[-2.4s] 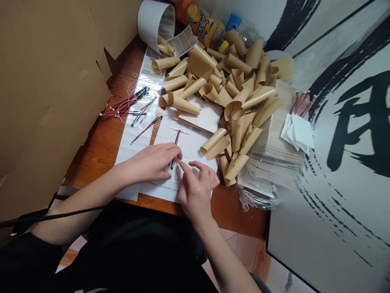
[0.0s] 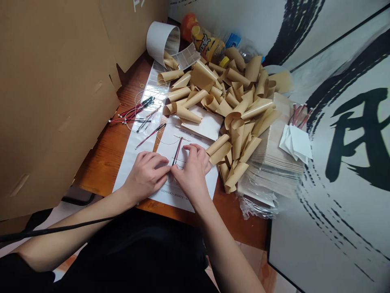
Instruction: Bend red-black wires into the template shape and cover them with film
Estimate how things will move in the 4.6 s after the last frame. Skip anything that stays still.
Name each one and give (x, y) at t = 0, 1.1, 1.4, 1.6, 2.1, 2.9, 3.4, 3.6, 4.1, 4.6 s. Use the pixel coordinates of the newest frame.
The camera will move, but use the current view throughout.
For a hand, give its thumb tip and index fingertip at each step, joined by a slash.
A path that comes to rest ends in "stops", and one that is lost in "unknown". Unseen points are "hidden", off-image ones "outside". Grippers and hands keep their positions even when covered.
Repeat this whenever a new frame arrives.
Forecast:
red-black wire: (151, 135) (151, 135) (151, 135) (151, 135) (151, 135) (149, 132) (147, 118) stops
left hand: (166, 171)/(171, 170) (164, 173)/(171, 169) (162, 174)/(172, 167) (162, 174)/(173, 167) (137, 150)/(132, 133) (134, 133)/(130, 126) (141, 137)/(140, 126) (140, 143)/(133, 126) (146, 137)/(136, 116) (151, 138)/(144, 118)
right hand: (177, 165)/(182, 149) (175, 167)/(182, 148) (177, 164)/(184, 147) (176, 163)/(183, 146) (183, 158)/(183, 149) (148, 159)/(144, 151) (152, 164)/(141, 152) (154, 163)/(146, 148) (157, 144)/(151, 139) (154, 136)/(151, 137)

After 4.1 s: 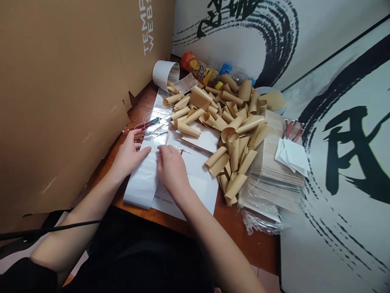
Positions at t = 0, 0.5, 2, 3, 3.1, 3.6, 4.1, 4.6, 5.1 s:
red-black wire with thin white leads: (182, 152) (182, 152) (182, 152) (182, 152) (182, 152) (175, 162) stops
small clear tape piece: hidden (157, 149) (173, 178) stops
left hand: (152, 149)/(144, 131) (155, 150)/(151, 133) (165, 171)/(169, 168) (167, 175)/(170, 175) (167, 176)/(170, 176) (166, 178)/(174, 179) (166, 179)/(173, 179) (167, 180)/(173, 182) (165, 183)/(173, 181)
right hand: (161, 155)/(156, 151) (159, 148)/(156, 150) (175, 183)/(173, 184) (175, 182)/(173, 185) (175, 181)/(172, 186) (176, 182)/(173, 188) (172, 187)/(170, 184) (178, 187)/(175, 184) (179, 187)/(174, 179)

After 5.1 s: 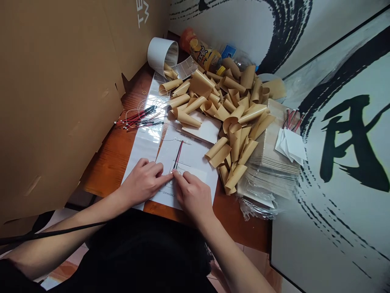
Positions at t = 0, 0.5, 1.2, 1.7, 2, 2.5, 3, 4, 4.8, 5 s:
right hand: (179, 179)/(174, 171) (181, 180)/(172, 170) (181, 182)/(174, 177) (182, 179)/(175, 175) (179, 180)/(175, 180) (181, 180)/(175, 179) (179, 177)/(174, 175) (181, 177)/(176, 173) (185, 175)/(177, 171) (189, 178)/(182, 170)

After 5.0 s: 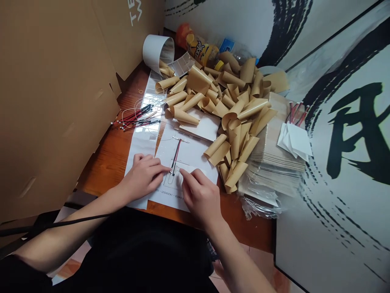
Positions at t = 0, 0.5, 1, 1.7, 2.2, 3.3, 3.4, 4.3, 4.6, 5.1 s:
red-black wire with thin white leads: (176, 155) (176, 155) (176, 155) (173, 162) (174, 161) (176, 146) (175, 147) (176, 147) (175, 148) (175, 151)
white square film sheet: (195, 172) (195, 172) (196, 182) (196, 181) (179, 183) (175, 175) stops
left hand: (163, 172)/(171, 172) (165, 165)/(169, 163) (183, 139)/(191, 135) (187, 136)/(191, 138) (185, 153)/(182, 156) (169, 162)/(173, 162) (169, 162)/(173, 162) (169, 163)/(173, 162) (170, 163)/(174, 163) (169, 163)/(174, 159)
right hand: (186, 178)/(179, 169) (193, 197)/(198, 182) (194, 191)/(206, 175) (209, 178)/(212, 172) (177, 186)/(175, 171) (169, 184)/(172, 174) (171, 184)/(172, 174) (171, 187)/(167, 184) (172, 189)/(166, 187) (170, 189)/(163, 186)

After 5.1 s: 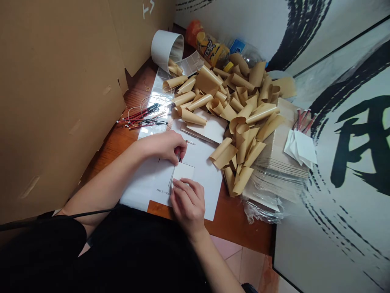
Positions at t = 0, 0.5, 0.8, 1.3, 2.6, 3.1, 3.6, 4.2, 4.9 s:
left hand: (174, 163)/(179, 160) (172, 162)/(179, 161) (175, 161)/(179, 162) (174, 162)/(178, 161) (187, 165)/(185, 160) (184, 159)/(184, 157) stops
right hand: (175, 191)/(169, 188) (174, 190)/(167, 187) (174, 189)/(166, 186) (171, 196)/(164, 184) (164, 188)/(179, 171) (168, 193)/(174, 177) (166, 184)/(174, 168) (179, 203)/(174, 183) (169, 183)/(176, 167)

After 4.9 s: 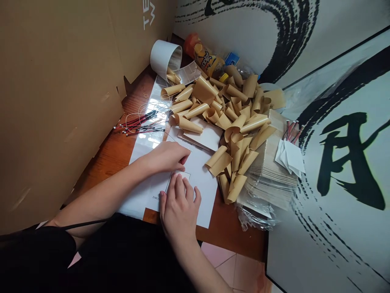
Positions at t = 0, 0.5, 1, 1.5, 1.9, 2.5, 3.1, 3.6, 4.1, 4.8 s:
red-black wire with thin white leads: hidden hidden hidden hidden hidden (178, 161) (178, 161) (179, 165) (187, 158) (185, 159)
white square film sheet: (180, 179) (177, 183) (177, 183) (177, 184) (175, 181) (180, 178) (183, 178) (176, 184) stops
left hand: (181, 167)/(179, 165) (182, 168)/(179, 165) (181, 168)/(179, 165) (178, 174)/(180, 167) (178, 167)/(183, 164) (181, 152)/(186, 153) (184, 149)/(187, 149) (193, 159)/(184, 165) (183, 175)/(182, 170) (181, 175)/(183, 174)
right hand: (166, 191)/(173, 174) (168, 211)/(168, 193) (166, 211)/(167, 193) (168, 207)/(177, 189) (167, 187)/(178, 172) (163, 184)/(174, 170) (167, 186)/(170, 170) (189, 178)/(187, 168) (190, 175)/(184, 171) (192, 172)/(187, 169)

